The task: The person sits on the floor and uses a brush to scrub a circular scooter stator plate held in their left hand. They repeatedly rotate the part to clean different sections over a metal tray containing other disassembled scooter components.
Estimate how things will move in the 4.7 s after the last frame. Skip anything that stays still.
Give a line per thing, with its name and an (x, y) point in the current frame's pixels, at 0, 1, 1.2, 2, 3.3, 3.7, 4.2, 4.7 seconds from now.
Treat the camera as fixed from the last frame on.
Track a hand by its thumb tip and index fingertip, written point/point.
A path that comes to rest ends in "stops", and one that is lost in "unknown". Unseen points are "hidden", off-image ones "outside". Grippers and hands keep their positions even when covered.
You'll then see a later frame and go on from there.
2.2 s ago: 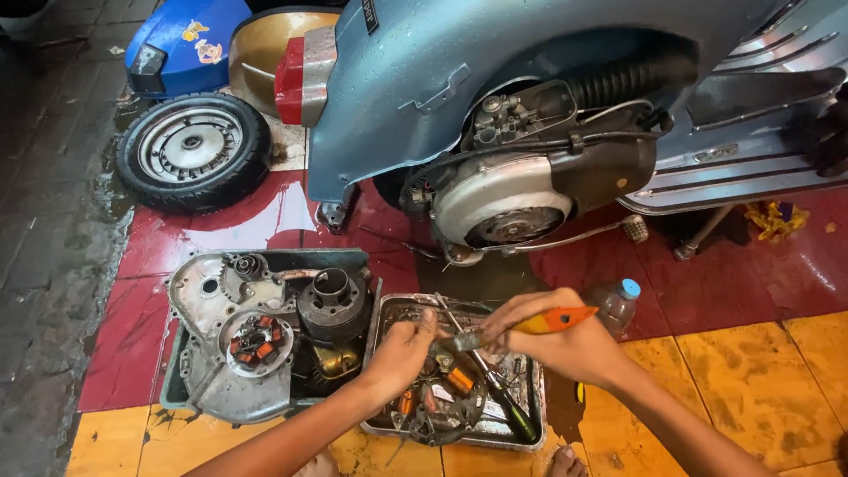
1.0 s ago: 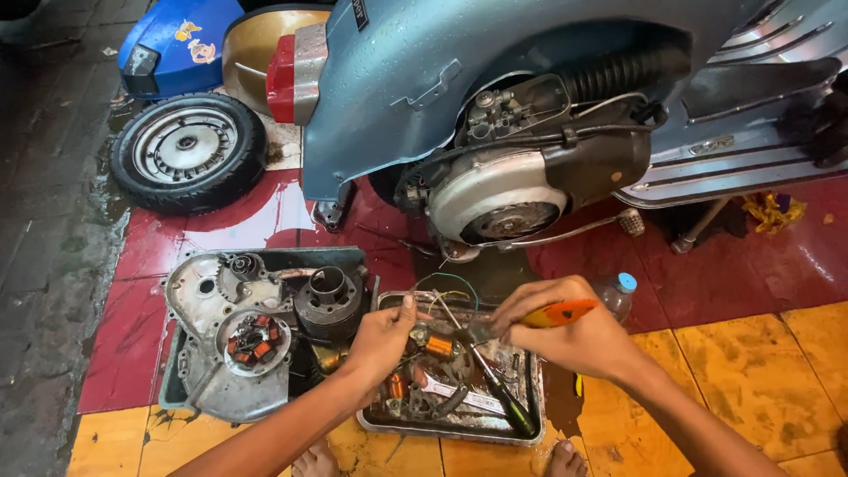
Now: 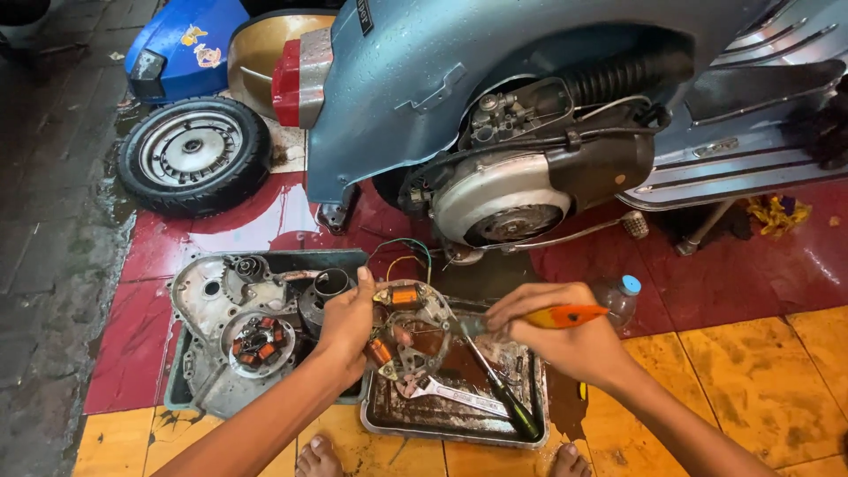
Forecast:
round metal stator plate with copper coils: (405, 330) (399, 302) (400, 302) (415, 308) (474, 301) (448, 326) (441, 345) (446, 350)
paintbrush with orange and yellow handle: (527, 319) (520, 331) (521, 329) (544, 285) (555, 294) (520, 348) (505, 377) (577, 342)
left hand: (361, 270)/(395, 293) (343, 249)/(373, 262) (344, 250)/(371, 267) (362, 251)/(394, 273) (400, 262)/(378, 252) (395, 319)/(400, 301) (422, 328)/(402, 345) (412, 339)/(444, 343)
right hand: (508, 331)/(491, 333) (493, 336)/(473, 325) (489, 331)/(474, 324) (517, 283)/(498, 271) (526, 290)/(518, 277) (491, 338)/(478, 334) (486, 367)/(472, 358) (564, 322)/(533, 317)

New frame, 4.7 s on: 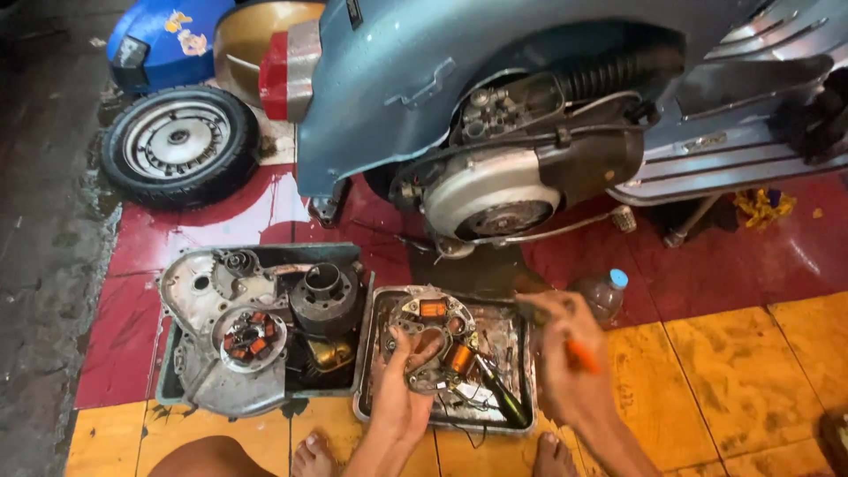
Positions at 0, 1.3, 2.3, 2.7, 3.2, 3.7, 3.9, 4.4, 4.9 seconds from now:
round metal stator plate with copper coils: (433, 343) (472, 404) (469, 383) (450, 363) (432, 348) (439, 353) (437, 353) (438, 358) (438, 361)
paintbrush with orange and yellow handle: (559, 337) (562, 345) (539, 332) (545, 326) (538, 335) (526, 350) (525, 358) (527, 365) (531, 359)
left hand: (399, 333)/(431, 337) (460, 383)/(471, 379) (468, 362)/(470, 360) (427, 345)/(441, 346) (398, 335)/(429, 336) (413, 344)/(427, 345) (408, 343)/(421, 345) (408, 342)/(394, 366) (409, 344)/(400, 365)
right hand: (547, 317)/(518, 312) (524, 340)/(542, 346) (500, 331)/(516, 336) (510, 322)/(527, 328) (500, 328)/(518, 339) (484, 337)/(508, 355) (481, 342)/(508, 363) (479, 337)/(501, 358) (484, 328)/(505, 351)

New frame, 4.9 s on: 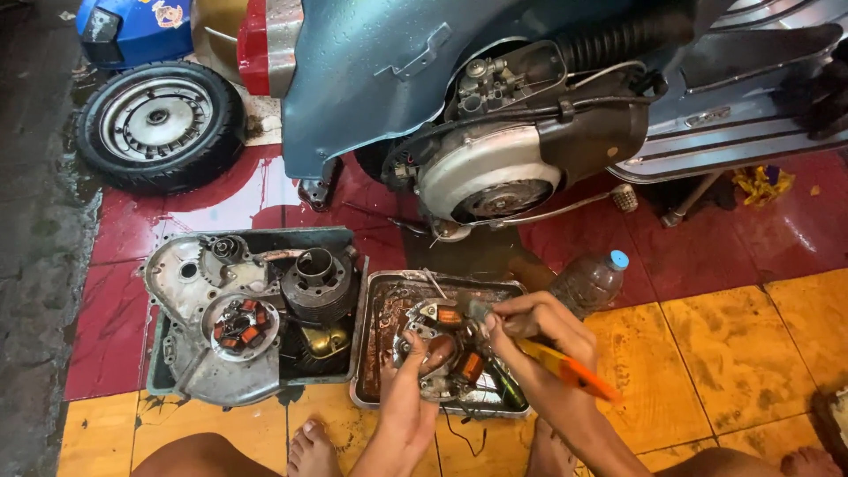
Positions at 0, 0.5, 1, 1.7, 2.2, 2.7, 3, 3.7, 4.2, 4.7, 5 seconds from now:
round metal stator plate with copper coils: (440, 351) (446, 356) (444, 360) (440, 359) (437, 361) (434, 358) (433, 357) (425, 352) (418, 346) (454, 372) (474, 396)
paintbrush with orange and yellow handle: (541, 352) (538, 353) (516, 381) (500, 377) (519, 356) (521, 356) (512, 377) (494, 409) (487, 418) (508, 371) (509, 363)
left hand: (410, 335)/(400, 355) (419, 341)/(420, 345) (416, 340)/(433, 347) (413, 336)/(427, 353) (413, 336)/(411, 362) (408, 336)/(412, 349) (408, 334)/(416, 345) (400, 333)/(391, 350) (388, 329)/(405, 337) (441, 358)/(454, 354) (459, 370)/(469, 371)
right hand: (490, 320)/(512, 344) (491, 319)/(515, 348) (479, 344)/(505, 368) (461, 356)/(475, 365) (470, 344)/(505, 364) (476, 348)/(499, 360) (467, 353)/(488, 371) (441, 392)/(449, 396) (438, 399)/(442, 402) (457, 354)/(476, 362) (459, 352)/(478, 360)

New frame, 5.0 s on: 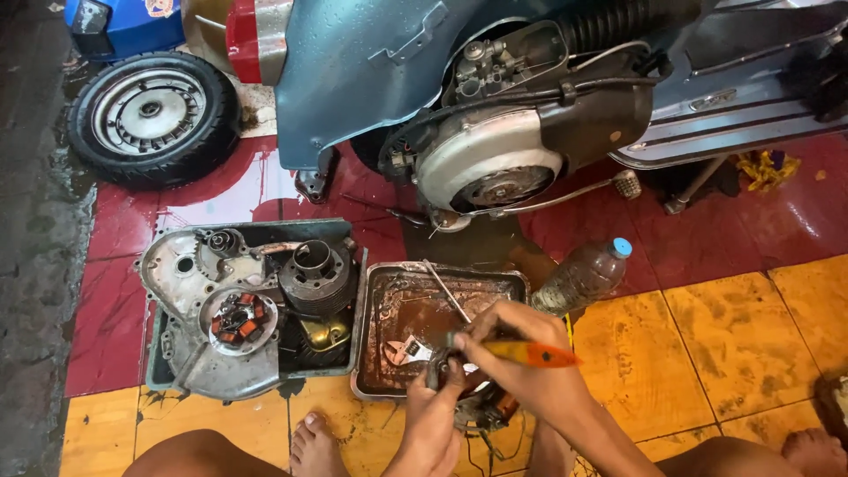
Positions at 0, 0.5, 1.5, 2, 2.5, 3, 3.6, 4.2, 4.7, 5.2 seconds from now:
round metal stator plate with copper coils: (472, 384) (473, 388) (473, 388) (455, 363) (444, 358) (442, 358) (448, 361) (444, 356) (433, 343) (432, 339)
paintbrush with orange and yellow handle: (506, 351) (498, 349) (506, 343) (496, 363) (504, 375) (504, 380) (498, 386) (517, 360) (525, 358) (546, 342)
left hand: (457, 359)/(467, 359) (469, 368)/(463, 361) (463, 371)/(468, 373) (438, 350)/(445, 357) (423, 347)/(433, 351) (428, 346)/(436, 345) (438, 352)/(428, 351) (433, 348)/(440, 349) (407, 336)/(419, 349) (408, 333)/(410, 337)
right hand: (455, 341)/(475, 348) (459, 336)/(483, 357) (474, 330)/(487, 348) (458, 350)/(476, 366) (456, 358)/(486, 370) (455, 377)/(448, 354) (470, 368)/(449, 340) (463, 349)/(458, 332) (478, 349)/(468, 325) (495, 332)/(489, 314)

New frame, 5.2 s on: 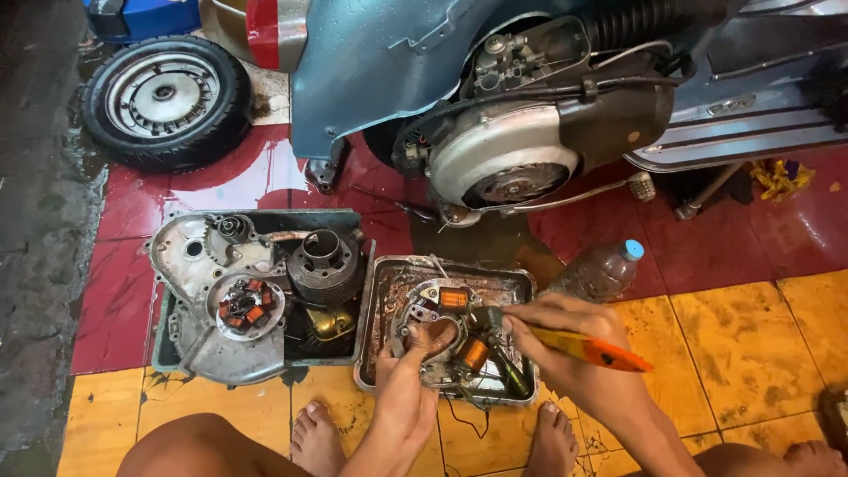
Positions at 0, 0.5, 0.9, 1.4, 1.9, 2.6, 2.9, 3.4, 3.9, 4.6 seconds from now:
round metal stator plate with copper coils: (441, 334) (444, 338) (445, 336) (451, 337) (444, 337) (414, 317) (407, 317) (404, 316) (410, 317) (431, 327)
paintbrush with orange and yellow handle: (559, 341) (557, 353) (592, 327) (590, 336) (582, 332) (536, 366) (531, 357) (524, 366) (538, 354) (581, 327)
left hand: (418, 326)/(419, 331) (424, 328)/(417, 331) (422, 333)/(419, 332) (426, 330)/(420, 335) (419, 326)/(427, 326) (383, 313)/(406, 306) (371, 310)/(402, 301) (376, 312)/(391, 306) (379, 314)/(396, 306) (399, 318)/(416, 320)
right hand: (507, 328)/(502, 310) (495, 338)/(491, 322) (537, 317)/(532, 303) (532, 321)/(521, 297) (523, 324)/(516, 334) (477, 357)/(468, 357) (478, 346)/(470, 357) (471, 354)/(461, 350) (485, 342)/(481, 365) (525, 309)/(514, 331)

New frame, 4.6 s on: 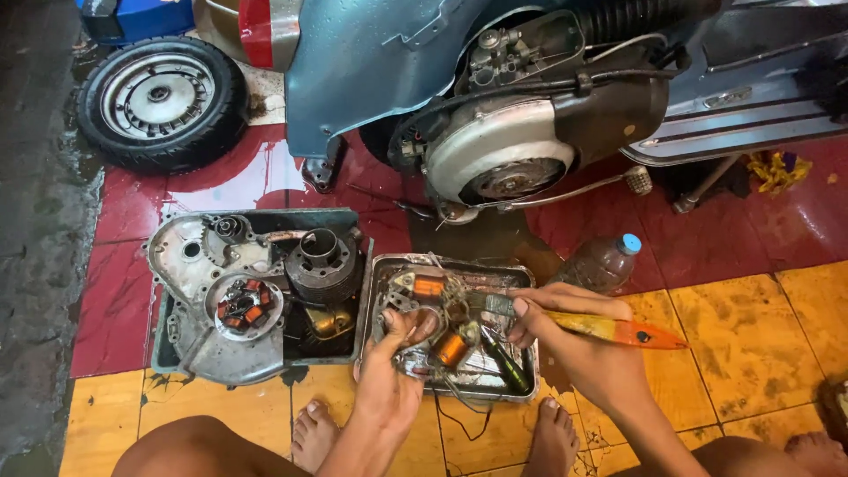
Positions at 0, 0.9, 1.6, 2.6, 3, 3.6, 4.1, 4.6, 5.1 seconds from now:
round metal stator plate with copper coils: (427, 325) (460, 355) (485, 386) (496, 400) (496, 401) (497, 400) (498, 401) (486, 387) (477, 374)
paintbrush with orange and yellow handle: (575, 321) (618, 312) (614, 327) (577, 354) (576, 353) (589, 349) (612, 338) (629, 337) (617, 331)
left hand: (395, 316)/(412, 318) (439, 338)/(417, 336) (462, 360)/(452, 346) (491, 378)/(493, 359) (495, 381)/(494, 372) (494, 381)/(495, 369) (493, 382)/(492, 373) (471, 365)/(478, 358) (458, 356)/(452, 349)
right hand: (518, 304)/(508, 326) (554, 305)/(542, 308) (539, 329)/(523, 311) (505, 355)/(486, 341) (511, 361)/(497, 347) (524, 360)/(506, 344) (541, 350)/(530, 336) (567, 351)/(551, 340) (542, 342)/(534, 323)

